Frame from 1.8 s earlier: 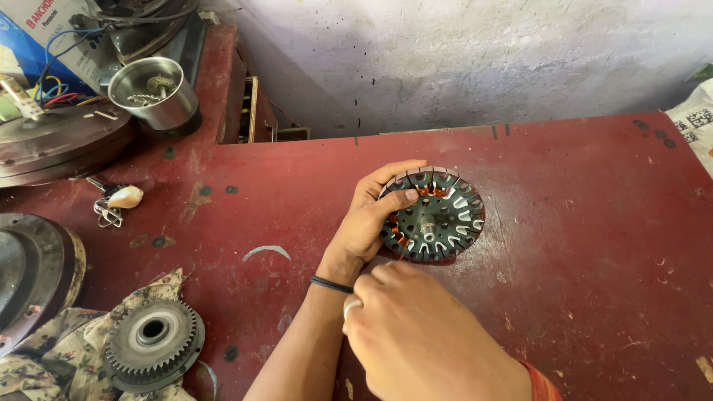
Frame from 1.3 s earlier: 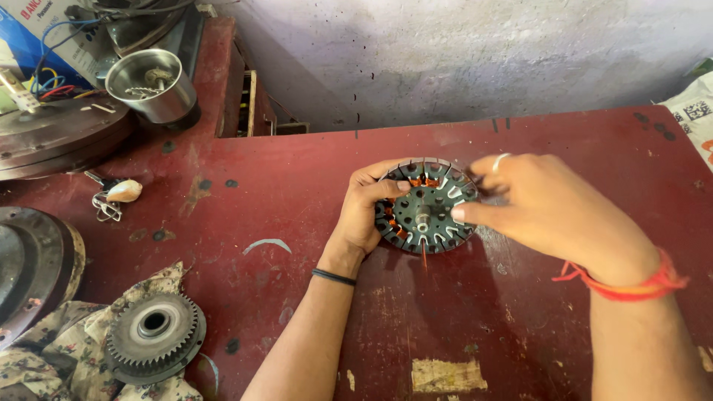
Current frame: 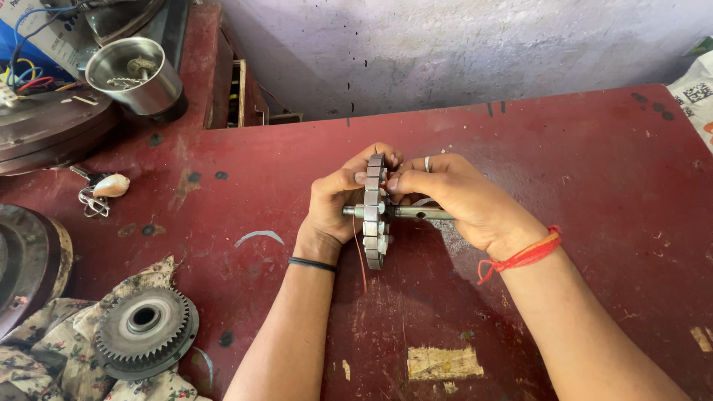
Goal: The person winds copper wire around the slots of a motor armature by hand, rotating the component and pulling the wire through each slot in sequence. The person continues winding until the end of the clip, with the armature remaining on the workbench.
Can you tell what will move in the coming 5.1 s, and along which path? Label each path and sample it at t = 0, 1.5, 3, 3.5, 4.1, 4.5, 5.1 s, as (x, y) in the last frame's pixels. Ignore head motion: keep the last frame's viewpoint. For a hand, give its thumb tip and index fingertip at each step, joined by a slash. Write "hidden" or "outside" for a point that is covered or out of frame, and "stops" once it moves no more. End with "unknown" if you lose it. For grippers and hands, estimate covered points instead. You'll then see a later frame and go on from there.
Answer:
round slotted motor armature: (377, 212) (417, 195) stops
thin copper wire: (361, 256) (413, 245) (439, 254) (433, 254) (440, 192) (459, 243) (433, 260)
left hand: (361, 178)/(395, 158) (396, 158)/(396, 156) (404, 173)/(400, 158) (405, 167)/(403, 162) (406, 171)/(399, 163) (403, 171)/(397, 161) (399, 173)/(406, 150)
right hand: (397, 181)/(395, 195) (448, 146)/(447, 143) (422, 180)/(423, 170) (415, 178)/(415, 167) (453, 198)/(460, 199) (517, 314)/(522, 314) (427, 199)/(414, 186)

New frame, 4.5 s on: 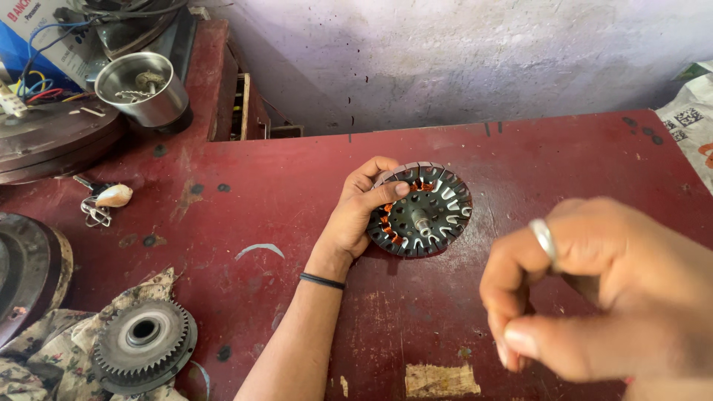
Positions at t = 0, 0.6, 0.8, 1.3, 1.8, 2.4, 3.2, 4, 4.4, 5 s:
thin copper wire: (462, 262) (435, 276) (456, 275) (448, 184) (477, 283) (445, 251) (428, 225) (391, 275) (394, 287) (421, 231)
left hand: (406, 187)/(400, 176) (402, 188)/(409, 166) (400, 186)/(408, 164) (403, 189)/(415, 167) (406, 193)/(420, 171) (405, 189)/(413, 168) (403, 185)/(422, 170) stops
right hand: (520, 335)/(524, 334) (430, 215)/(417, 202) (446, 234)/(439, 221) (461, 170)/(453, 161) (443, 170)/(439, 154) (425, 204)/(423, 160) (446, 247)/(443, 249) outside (404, 236)/(456, 264) (432, 226)/(423, 226)

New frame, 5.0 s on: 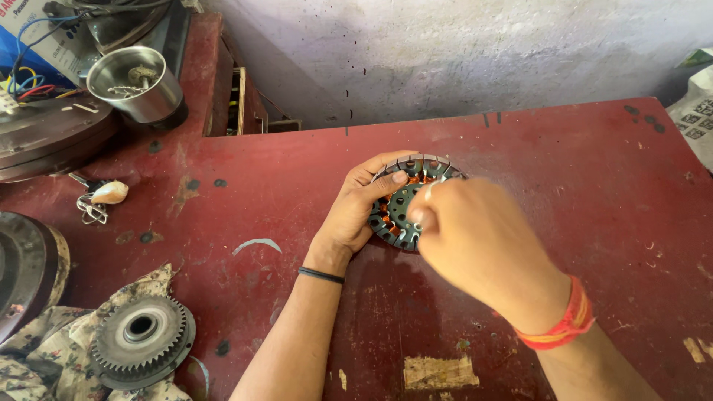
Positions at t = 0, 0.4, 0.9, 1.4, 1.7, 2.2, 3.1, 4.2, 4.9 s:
thin copper wire: (417, 221) (382, 253) (396, 313) (455, 311) (474, 278) (467, 266) (419, 256) (448, 248) (455, 244)
right hand: (427, 215)/(418, 215) (363, 379)/(363, 375) (449, 212)/(436, 203) (474, 243)/(464, 241) (482, 213)/(471, 204) (462, 159)/(454, 142) (421, 185)/(432, 141) (429, 179)/(423, 156) (436, 202)/(435, 172)

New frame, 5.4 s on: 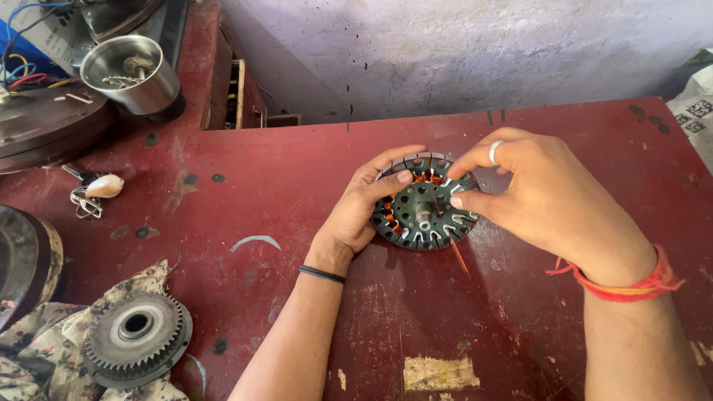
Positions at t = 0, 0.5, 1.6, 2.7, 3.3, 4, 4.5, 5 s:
thin copper wire: (458, 256) (452, 252) (387, 262) (385, 277) (425, 274) (413, 297) (394, 289) (457, 327)
right hand: (458, 200)/(454, 173) (447, 232)/(441, 207) (392, 381)/(413, 372) outside/(329, 385) (452, 209)/(429, 193) (439, 206)/(427, 174) (432, 200)/(431, 176) (482, 282)/(476, 277)

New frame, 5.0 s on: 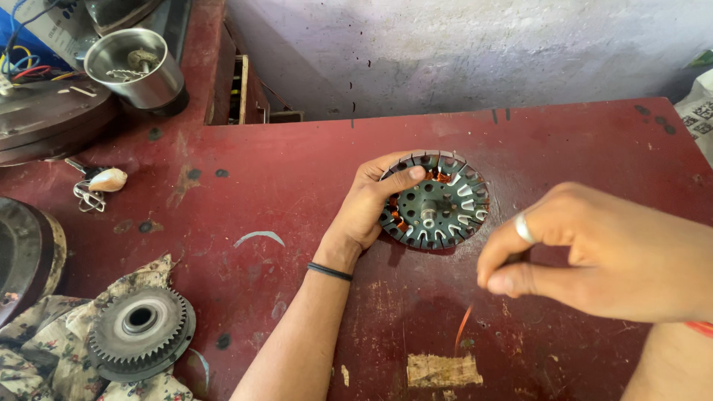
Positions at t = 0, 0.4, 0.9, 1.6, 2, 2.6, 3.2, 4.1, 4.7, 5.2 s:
thin copper wire: (463, 323) (474, 304) (446, 277) (447, 269) (445, 270) (453, 256) (455, 264) (424, 242) (392, 234) (401, 250)
left hand: (420, 171)/(430, 159) (413, 164)/(433, 159) (414, 164)/(434, 159) (415, 164)/(437, 160) (414, 163)/(436, 160) (415, 161)/(431, 146) (416, 164)/(438, 144) (412, 165)/(432, 159) (429, 177)/(437, 149) (428, 178)/(434, 152)
right hand: (489, 279)/(482, 274) (510, 175)/(500, 164) (464, 153)/(458, 146) (457, 154)/(449, 148) (445, 167)/(441, 151) (426, 175)/(440, 137) (430, 205)/(429, 183) (437, 302)/(444, 304) (345, 311)/(352, 298) (336, 350)/(346, 326)

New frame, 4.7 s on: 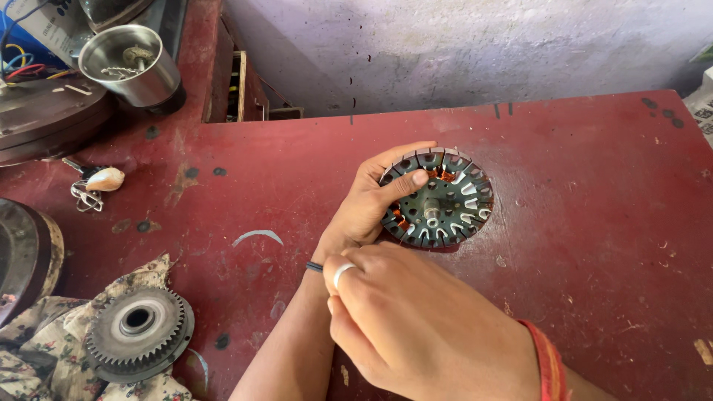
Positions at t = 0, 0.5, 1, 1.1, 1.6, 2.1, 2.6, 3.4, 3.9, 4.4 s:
thin copper wire: (388, 234) (398, 250) (440, 270) (449, 275) (447, 301) (461, 279) (512, 259) (498, 291) (498, 296) (484, 287)
left hand: (427, 174)/(435, 146) (426, 175)/(432, 148) (411, 163)/(425, 146) (408, 161)/(421, 147) (416, 172)/(413, 148) (421, 176)/(415, 151) (424, 176)/(420, 153) (426, 173)/(428, 157) (439, 183)/(434, 169) (441, 183)/(432, 169)
right hand: (341, 313)/(348, 299) (332, 352)/(342, 328) unknown

